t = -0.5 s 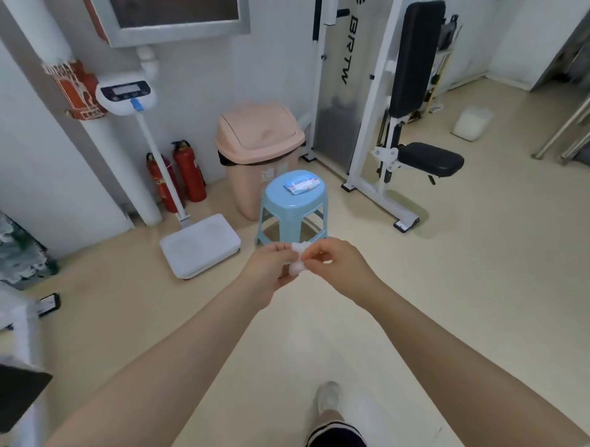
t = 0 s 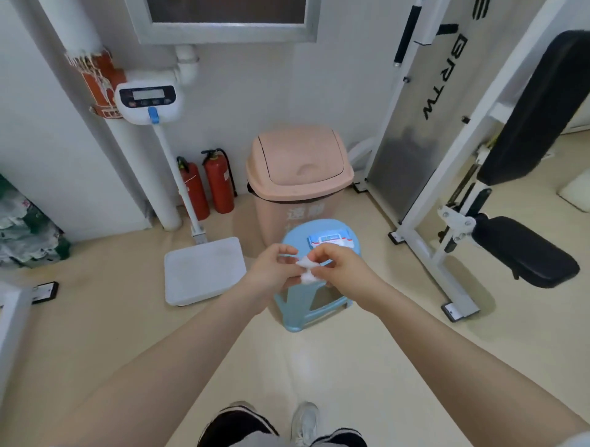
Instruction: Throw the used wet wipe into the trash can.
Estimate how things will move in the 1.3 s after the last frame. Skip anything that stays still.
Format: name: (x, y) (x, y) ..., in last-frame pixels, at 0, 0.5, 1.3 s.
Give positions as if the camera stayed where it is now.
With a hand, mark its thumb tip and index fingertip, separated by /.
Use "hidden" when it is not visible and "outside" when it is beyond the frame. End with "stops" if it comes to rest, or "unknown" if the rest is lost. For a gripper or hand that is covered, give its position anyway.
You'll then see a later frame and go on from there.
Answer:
crumpled white wet wipe: (307, 269) (306, 182) (288, 180)
pink trash can swing lid: (300, 156) (300, 156) (295, 142)
left hand: (304, 267)/(299, 256) (305, 183)/(306, 176) (271, 165)/(272, 169)
right hand: (311, 269)/(304, 261) (304, 179)/(310, 177) (294, 176)/(292, 179)

